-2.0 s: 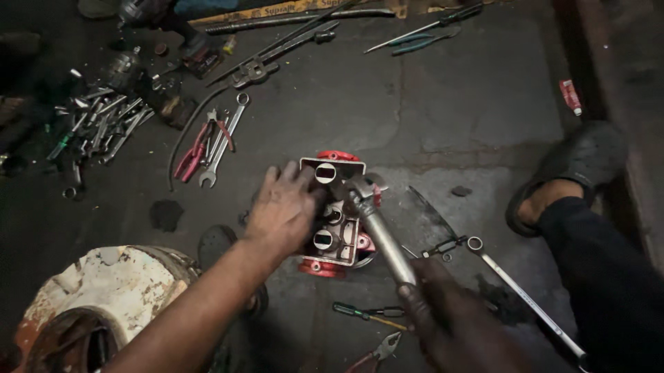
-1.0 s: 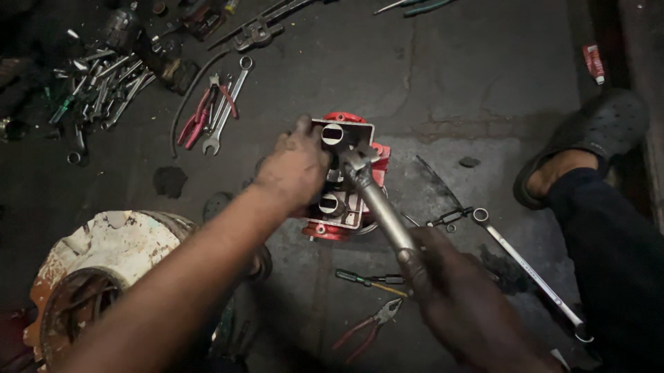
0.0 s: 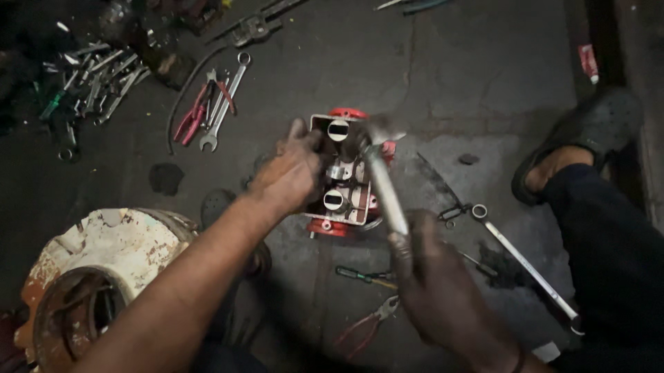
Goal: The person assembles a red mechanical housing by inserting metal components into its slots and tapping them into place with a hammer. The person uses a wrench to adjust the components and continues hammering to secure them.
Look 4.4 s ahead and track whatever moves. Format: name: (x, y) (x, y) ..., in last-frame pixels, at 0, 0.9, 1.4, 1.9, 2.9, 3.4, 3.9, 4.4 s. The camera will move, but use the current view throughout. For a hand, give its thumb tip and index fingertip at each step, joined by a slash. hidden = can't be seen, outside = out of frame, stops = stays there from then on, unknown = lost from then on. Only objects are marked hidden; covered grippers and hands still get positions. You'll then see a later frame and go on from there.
steel claw hammer: (392, 207) (388, 210) (378, 203) (374, 216) (367, 226) (363, 219) (373, 214) (363, 235)
red mechanical housing: (342, 173) (349, 173) (349, 168) (349, 169) (353, 164) (354, 164) (354, 166) (352, 171)
left hand: (312, 182)/(320, 165) (322, 168)/(322, 164) (330, 158)/(328, 160) (331, 153)/(327, 152) (338, 161)/(334, 159) (339, 159)/(337, 155) (337, 164)/(335, 161) (339, 165)/(289, 139)
right hand: (389, 235)/(397, 222) (391, 231)/(401, 221) (372, 240)/(393, 204) (372, 238)/(385, 211) (362, 238)/(380, 208) (368, 236)/(382, 208) (371, 241)/(383, 205) (357, 247)/(374, 216)

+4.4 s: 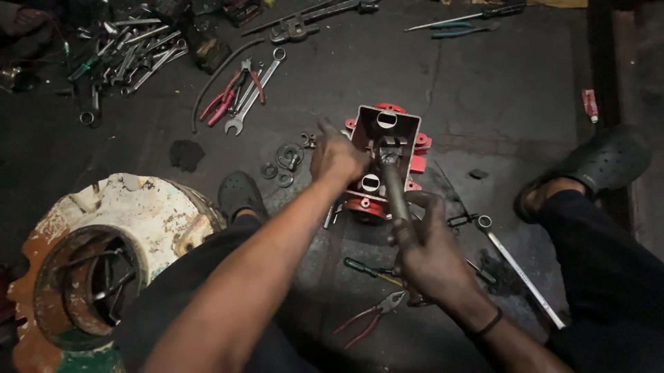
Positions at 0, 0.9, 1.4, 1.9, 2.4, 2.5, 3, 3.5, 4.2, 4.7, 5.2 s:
steel claw hammer: (399, 212) (395, 197) (390, 194) (392, 204) (396, 207) (394, 208) (386, 207) (388, 208) (391, 204) (392, 198) (533, 167)
left hand: (372, 152)/(327, 123) (356, 149)/(346, 142) (350, 142)/(347, 138) (352, 143)/(352, 141) (357, 149)/(351, 147) (353, 140)/(351, 139) (347, 138)/(350, 143) (348, 141)/(351, 145) (350, 137)/(354, 143) (350, 138)/(353, 144) (347, 148)/(346, 149)
right hand: (396, 221)/(410, 197) (399, 208)/(413, 191) (396, 204)/(411, 184) (393, 204)/(409, 187) (401, 213)/(409, 192) (399, 214)/(408, 192) (393, 213)/(404, 184) (393, 212)/(406, 189) (400, 204)/(409, 186) (391, 194)/(404, 178) (515, 196)/(520, 169)

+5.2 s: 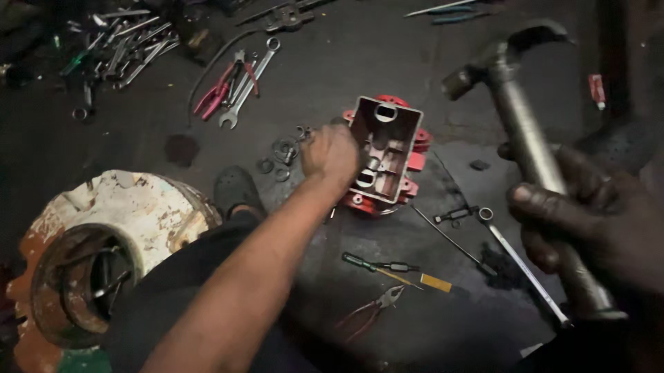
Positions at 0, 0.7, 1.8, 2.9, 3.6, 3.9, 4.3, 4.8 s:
steel claw hammer: (537, 166) (523, 173) (448, 234) (436, 266) stops
metal connecting rod: hidden hidden (340, 193) (340, 193) (332, 208) (329, 214) (296, 213) (306, 144)
left hand: (344, 143)/(342, 144) (369, 145)/(346, 127) (351, 178)/(351, 168) (301, 145)/(307, 121) (273, 140)/(295, 144) (265, 157)/(270, 147) (293, 150)/(294, 134) (303, 143)/(314, 122)
right hand: (517, 193)/(521, 165) (503, 195)/(502, 163) (433, 236)/(433, 243) (352, 248)/(357, 243) (340, 225)/(348, 224) (340, 236)/(349, 237) (337, 224)/(328, 229) (359, 153)/(331, 164)

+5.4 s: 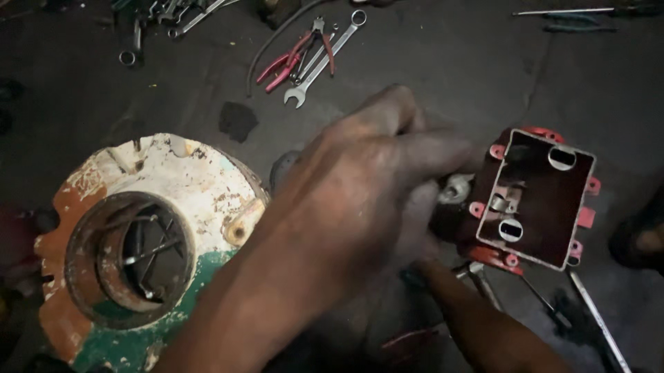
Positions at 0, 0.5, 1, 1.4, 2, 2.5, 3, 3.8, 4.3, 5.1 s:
metal connecting rod: (452, 190) (482, 163) (483, 152) (477, 161) (521, 149) (563, 140) (561, 140) (563, 145) (560, 146) (558, 147)
small steel pin: hidden hidden hidden hidden hidden (577, 222) (537, 181) (531, 177) (527, 177) (523, 175)
left hand: (428, 187)/(476, 154) (443, 161)/(487, 143) (420, 166)/(453, 145) (416, 173)/(445, 149) (482, 137)/(488, 125) (547, 115)/(539, 117) (551, 118)/(535, 119) (555, 119)/(537, 119) (554, 119)/(539, 121) (550, 119)/(534, 120)
right hand: (386, 234)/(393, 226) (389, 231)/(394, 223) (387, 233)/(391, 224) (394, 238)/(398, 229) (432, 336)/(426, 321) (587, 245)/(595, 228) (537, 194)/(556, 191) (517, 189)/(546, 182) (512, 186)/(560, 157) (515, 190)/(543, 178)

